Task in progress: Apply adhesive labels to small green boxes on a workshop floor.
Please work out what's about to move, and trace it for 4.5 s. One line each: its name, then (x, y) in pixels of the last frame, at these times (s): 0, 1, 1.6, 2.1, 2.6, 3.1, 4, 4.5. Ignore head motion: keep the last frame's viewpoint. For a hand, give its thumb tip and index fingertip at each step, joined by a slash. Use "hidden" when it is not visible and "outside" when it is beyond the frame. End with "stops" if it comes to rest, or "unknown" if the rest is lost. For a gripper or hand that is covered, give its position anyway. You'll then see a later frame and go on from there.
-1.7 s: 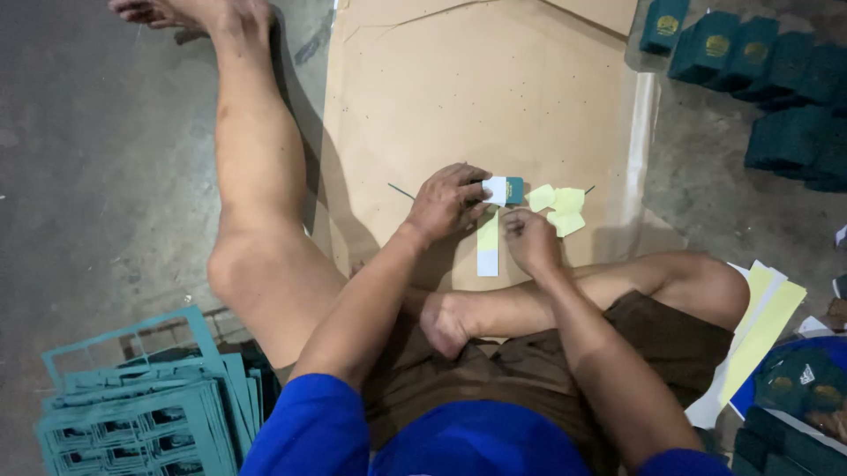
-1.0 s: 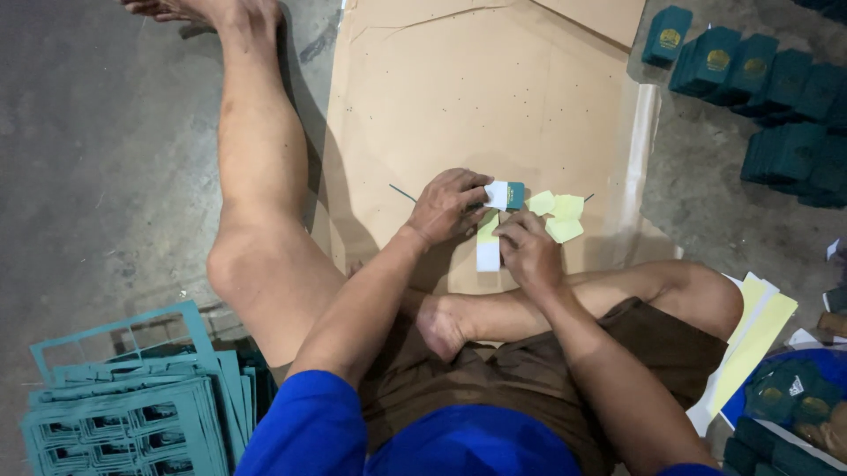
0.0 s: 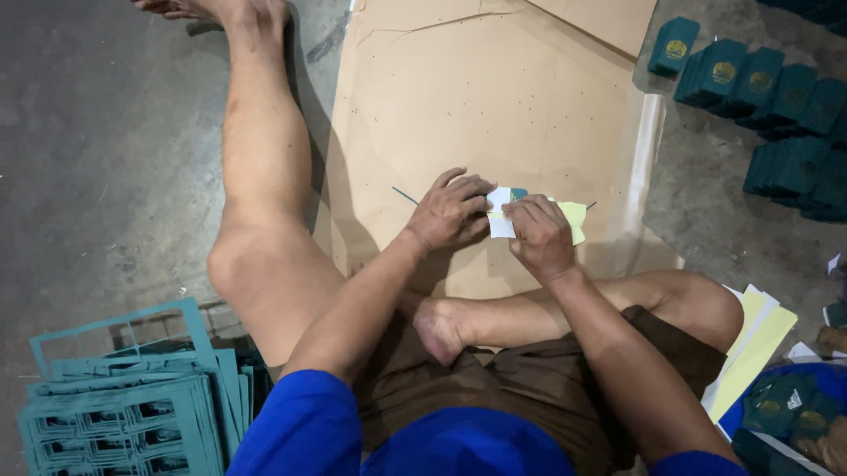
yellow and white adhesive strip: (500, 214) (503, 197) (500, 191) (499, 192) (499, 201) (496, 202) (497, 195) (504, 187)
left hand: (485, 224)/(486, 208) (497, 214)/(485, 209) (493, 201)/(483, 200) (494, 202)/(472, 185) (499, 211)/(496, 182) (489, 214)/(488, 195) (483, 194)/(494, 181) (474, 211)/(497, 149)
right hand: (518, 222)/(507, 211) (504, 206)/(508, 194) (501, 202)/(506, 190) (503, 191)/(511, 184) (504, 186)/(516, 184) (499, 185)/(509, 174) (499, 175)/(502, 161) (510, 214)/(521, 161)

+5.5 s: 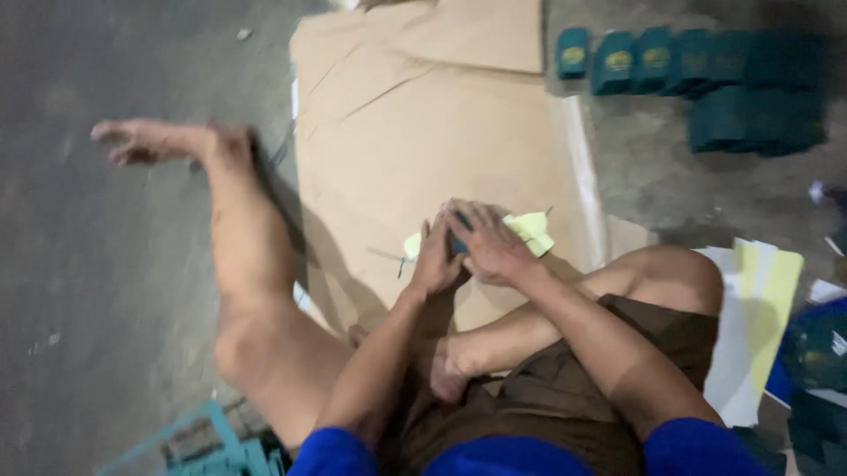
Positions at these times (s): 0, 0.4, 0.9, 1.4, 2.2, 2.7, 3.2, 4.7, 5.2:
stack of green cards with gold emblem: (458, 234) (536, 187) outside outside outside hidden hidden outside outside
yellow and white adhesive strip: (506, 201) (531, 186) outside outside hidden hidden hidden outside outside
left hand: (464, 254)/(450, 209) (506, 225)/(494, 162) (521, 159)/(515, 132) (520, 158)/(513, 133) (517, 158)/(511, 131) (513, 156)/(509, 130) (484, 166)/(486, 149) (519, 272)/(492, 214) (520, 277)/(493, 218)
right hand: (467, 258)/(446, 206) (520, 223)/(521, 161) outside outside outside outside (732, 295)/(740, 287) unknown

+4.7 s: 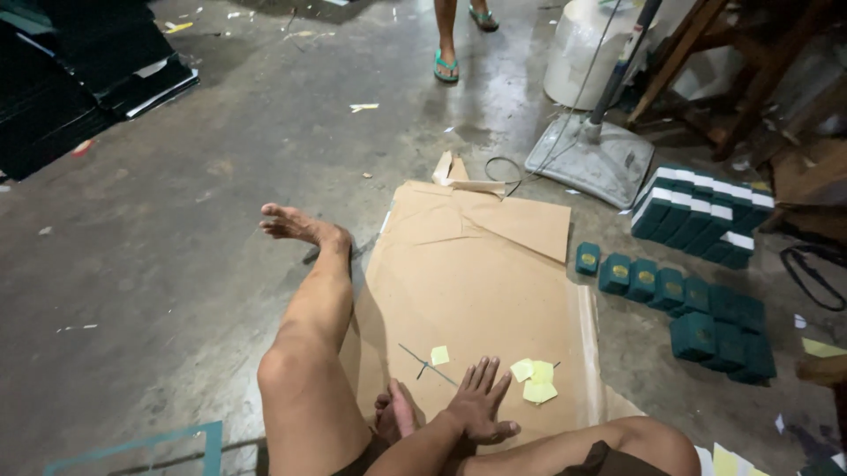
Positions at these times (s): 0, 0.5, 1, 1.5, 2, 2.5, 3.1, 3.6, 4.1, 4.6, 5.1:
yellow and white adhesive strip: hidden hidden hidden (500, 336) (453, 351) (455, 366) (468, 365) (448, 370) stops
stack of green cards with gold emblem: (692, 337) (692, 337) (692, 337) (692, 337) (692, 337) (692, 337) (692, 337) (692, 337) (709, 351) (701, 342) (693, 349)
left hand: (518, 432)/(506, 371) (518, 436)/(506, 375) (509, 371)/(507, 359) (497, 334)/(503, 344) (452, 346)/(452, 352) (465, 364)/(456, 362) (473, 376)/(476, 361) (455, 356)/(455, 357) (654, 342)/(652, 342) (667, 358)/(670, 339) (685, 357)/(655, 349)

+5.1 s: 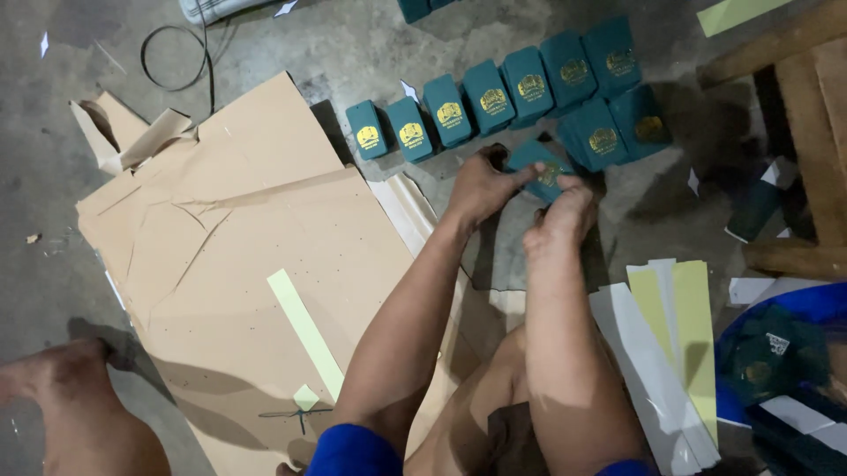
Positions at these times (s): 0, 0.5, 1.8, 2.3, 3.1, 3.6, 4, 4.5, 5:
stack of green cards with gold emblem: (541, 172) (529, 199) outside outside outside outside outside outside outside
small yellow backing paper square: (306, 397) (306, 397) (306, 397) (306, 397) (309, 417) (450, 414) (450, 414) hidden hidden
left hand: (540, 170)/(505, 158) (525, 216)/(508, 177) outside/(351, 442) outside/(375, 448) (308, 448)/(289, 443) (332, 456)/(312, 423) (350, 450)/(313, 420) outside/(314, 441) (366, 463)/(328, 431)
right hand: (565, 179)/(565, 171) (560, 199)/(564, 184) (371, 425)/(340, 375) (336, 464)/(290, 432) (357, 458)/(317, 418) (357, 458)/(323, 422) (359, 456)/(323, 418) (356, 475)/(312, 438) outside/(297, 454)

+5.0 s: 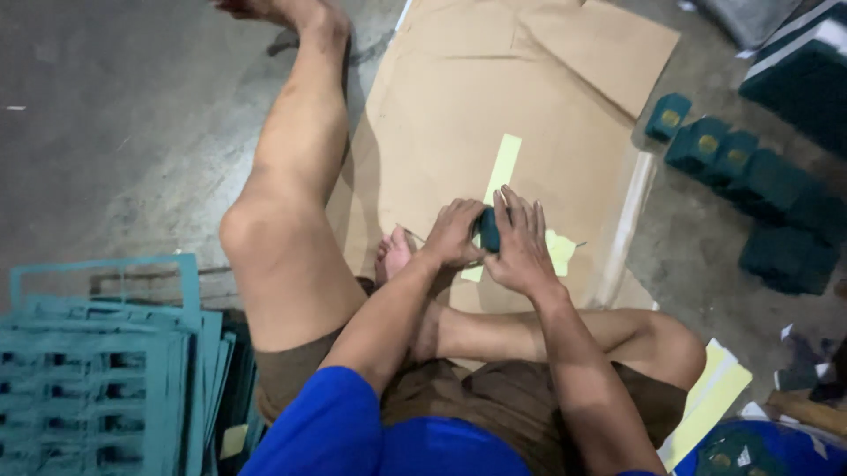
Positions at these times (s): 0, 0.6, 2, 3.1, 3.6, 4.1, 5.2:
stack of green cards with gold emblem: (488, 229) (491, 236) (504, 209) (515, 205) stops
left hand: (488, 254)/(490, 209) (491, 257)/(493, 208) (496, 211)/(472, 187) (491, 224)/(509, 184) (492, 216)/(504, 190) (472, 224)/(466, 187) (491, 246)/(499, 224)
right hand: (489, 255)/(503, 192) (502, 258)/(502, 210) (514, 217)/(518, 209) (527, 232)/(532, 203) (527, 227)/(529, 208) (522, 252)/(532, 241) (487, 268)/(493, 266)

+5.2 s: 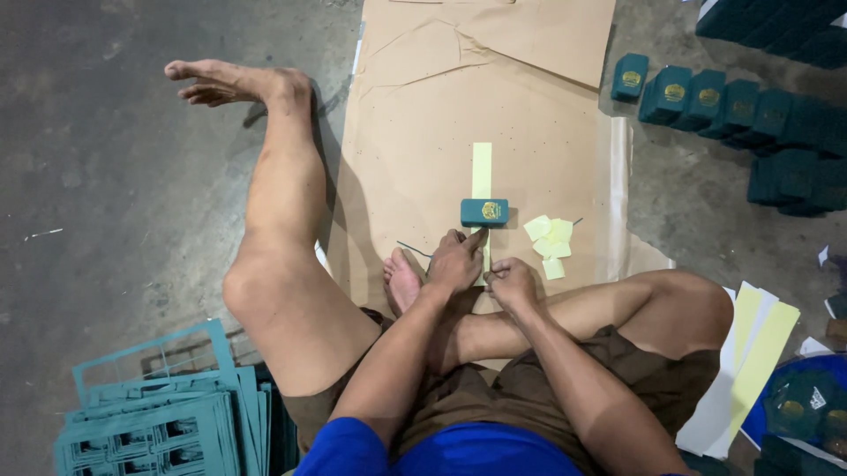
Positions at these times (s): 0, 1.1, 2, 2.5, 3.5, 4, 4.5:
left hand: (480, 251)/(483, 229) (482, 252)/(480, 246) (478, 253)/(476, 251) stops
right hand: (486, 273)/(491, 269) (495, 253)/(494, 249) (487, 256)/(489, 248) (486, 258)/(490, 251) stops

